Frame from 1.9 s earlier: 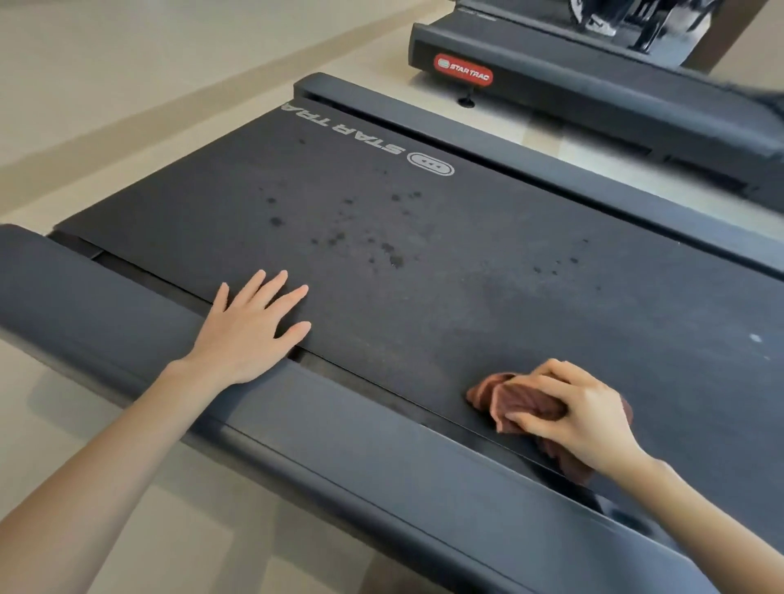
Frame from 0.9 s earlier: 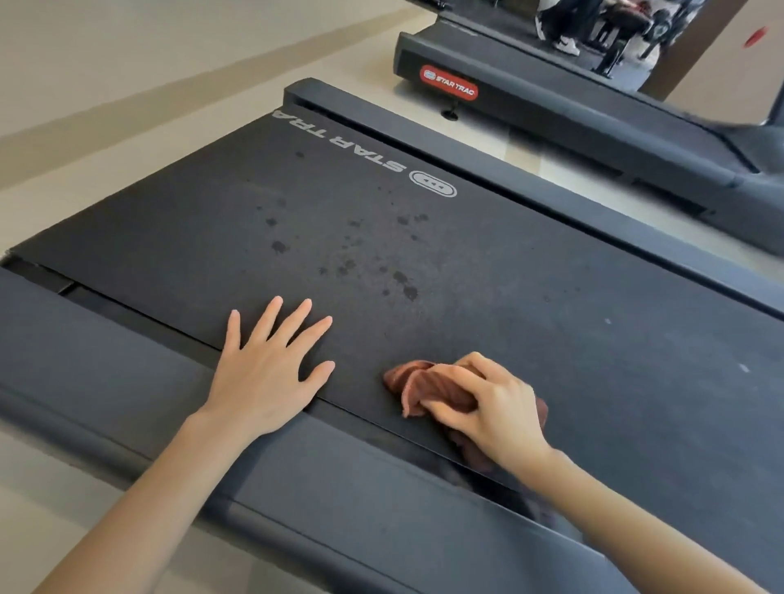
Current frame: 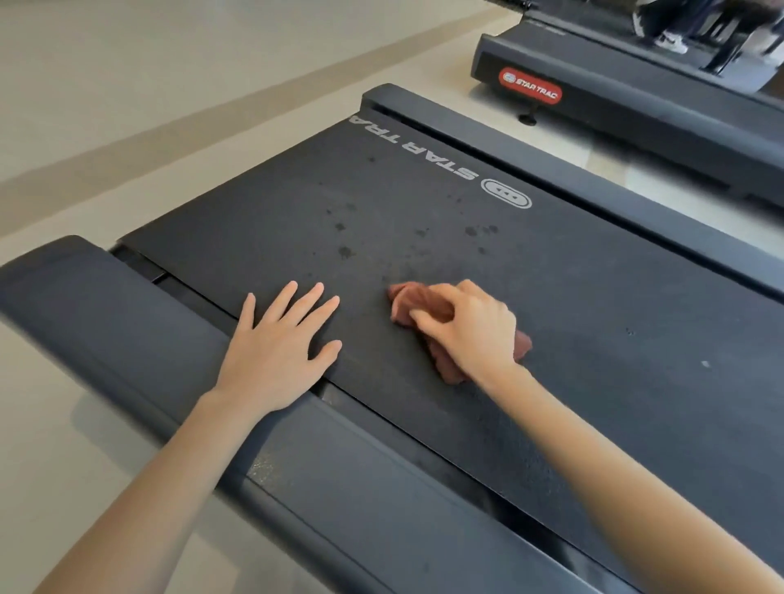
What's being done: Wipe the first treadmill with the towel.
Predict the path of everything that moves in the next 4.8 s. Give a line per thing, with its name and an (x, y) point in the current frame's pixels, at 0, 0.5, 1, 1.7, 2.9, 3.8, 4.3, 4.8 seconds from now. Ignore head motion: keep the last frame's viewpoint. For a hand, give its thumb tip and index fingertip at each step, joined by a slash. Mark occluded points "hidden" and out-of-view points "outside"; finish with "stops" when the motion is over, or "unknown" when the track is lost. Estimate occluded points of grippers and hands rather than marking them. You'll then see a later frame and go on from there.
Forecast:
reddish-brown towel: (437, 314) (407, 287) (388, 297) (370, 281) (286, 244) (204, 211) (167, 242) (200, 212)
left hand: (335, 337)/(335, 287) (334, 333)/(320, 280) (298, 325)/(296, 279) (248, 284)/(250, 243) (181, 241)/(198, 203) (99, 285)/(106, 255) (99, 282)/(94, 245) (132, 254)/(128, 198)
right hand: (416, 306)/(426, 290) (389, 279)/(401, 265) (366, 290)/(376, 274) (346, 281)/(353, 260) (263, 234)/(285, 225) (182, 198)/(203, 192) (144, 235)/(161, 225) (173, 208)/(192, 197)

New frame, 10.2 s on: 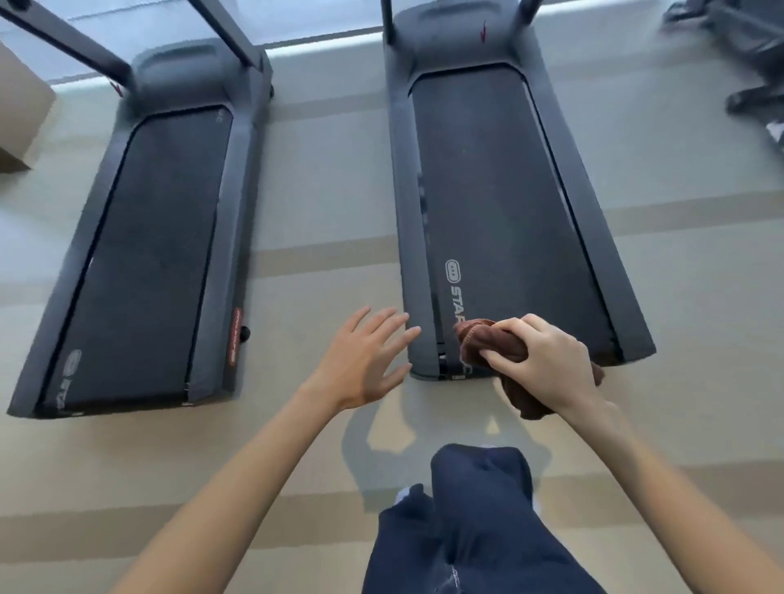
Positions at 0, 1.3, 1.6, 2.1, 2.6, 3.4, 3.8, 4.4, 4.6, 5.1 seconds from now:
reddish-brown towel: (508, 352) (484, 297) (476, 332) (481, 338) (467, 340) (516, 335) (508, 335) (496, 335) (469, 336) (476, 312)
left hand: (406, 365)/(413, 328) (427, 250)/(444, 245) (442, 295)/(456, 291) (466, 311)/(482, 306) (466, 311)/(482, 304) (478, 316)/(494, 308) (479, 315)/(495, 308) (467, 318)/(484, 311) (463, 318)/(480, 310) (447, 297)/(461, 294)
right hand: (485, 353)/(494, 340) (480, 282)/(491, 289) (474, 320)/(486, 326) (481, 332)/(489, 335) (468, 330)/(475, 335) (516, 325)/(522, 331) (505, 325)/(513, 331) (495, 325)/(504, 331) (466, 329)/(476, 332) (473, 304)/(487, 300)

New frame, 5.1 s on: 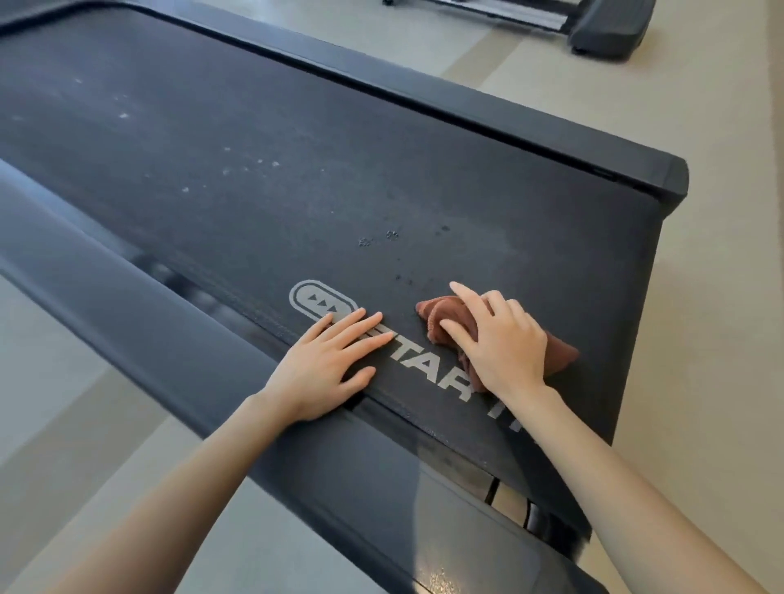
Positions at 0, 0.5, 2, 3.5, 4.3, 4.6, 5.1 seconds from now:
reddish-brown towel: (466, 328) (468, 368) (436, 251) (394, 196) (335, 258) (350, 300) (332, 271)
left hand: (372, 363)/(393, 327) (374, 365)/(393, 327) (326, 286)/(331, 248) (288, 261)/(284, 230) (277, 285)/(271, 248) (263, 282)/(245, 246) (243, 273)/(235, 238)
right hand: (445, 317)/(456, 286) (436, 379)/(446, 337) (417, 233)/(433, 224) (377, 188)/(384, 179) (317, 255)/(323, 235) (331, 303)/(332, 288) (311, 270)/(316, 256)

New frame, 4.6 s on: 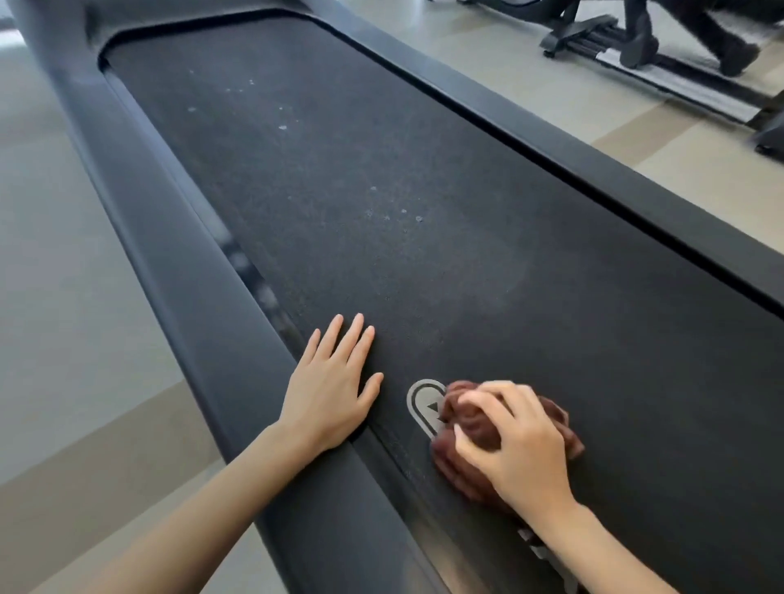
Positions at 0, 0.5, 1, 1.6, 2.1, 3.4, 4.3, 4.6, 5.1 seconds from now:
reddish-brown towel: (483, 434) (464, 382) (455, 303) (411, 274) (396, 268) (328, 276) (332, 192) (322, 193) (293, 188)
left hand: (382, 367)/(372, 316) (362, 346)/(364, 302) (361, 342)/(364, 293) (300, 274)/(311, 237) (294, 247)/(315, 218) (250, 240)/(275, 212) (241, 196)/(250, 172) (229, 189)/(245, 168) (207, 190)/(211, 162)
right hand: (458, 428)/(462, 406) (442, 374)/(450, 355) (439, 292)/(444, 275) (391, 273)/(394, 255) (380, 270)/(381, 252) (313, 267)/(325, 255) (318, 185)/(326, 177) (305, 184)/(311, 173) (275, 184)/(279, 172)

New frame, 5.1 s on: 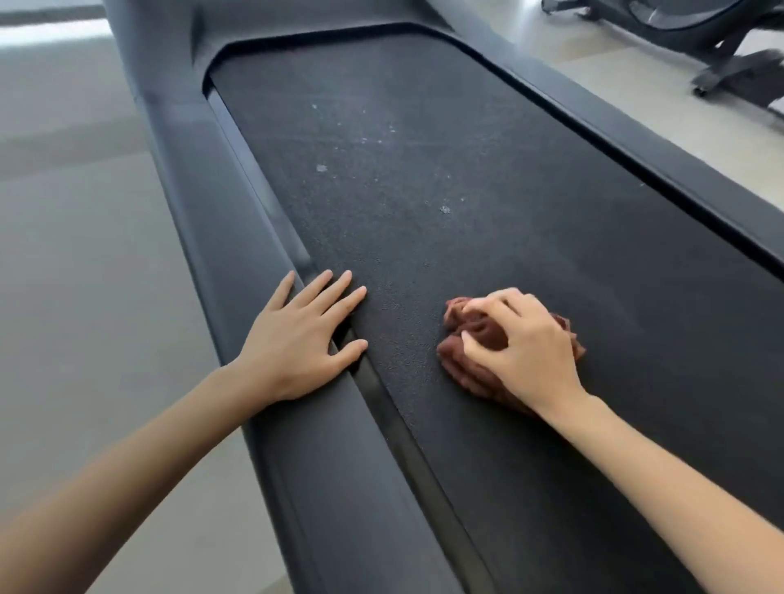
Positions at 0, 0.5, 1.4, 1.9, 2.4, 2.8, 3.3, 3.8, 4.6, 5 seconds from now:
reddish-brown towel: (490, 340) (520, 316) (572, 346) (563, 400) (492, 202) (488, 199) (433, 212) (417, 305) (381, 246) (349, 239)
left hand: (366, 336)/(365, 276) (369, 317)/(381, 265) (379, 295)/(416, 266) (454, 345)/(498, 322) (353, 233)/(377, 199) (348, 214)/(360, 182) (328, 227)/(346, 195) (301, 231)/(318, 193) (290, 214)/(307, 184) (278, 199)/(293, 169)
right hand: (463, 328)/(466, 307) (496, 305)/(500, 284) (550, 328)/(562, 311) (544, 374)/(558, 358) (476, 182)/(490, 174) (470, 191)/(479, 177) (413, 206)/(419, 192) (392, 304)/(399, 284) (365, 232)/(382, 223) (333, 231)/(344, 219)

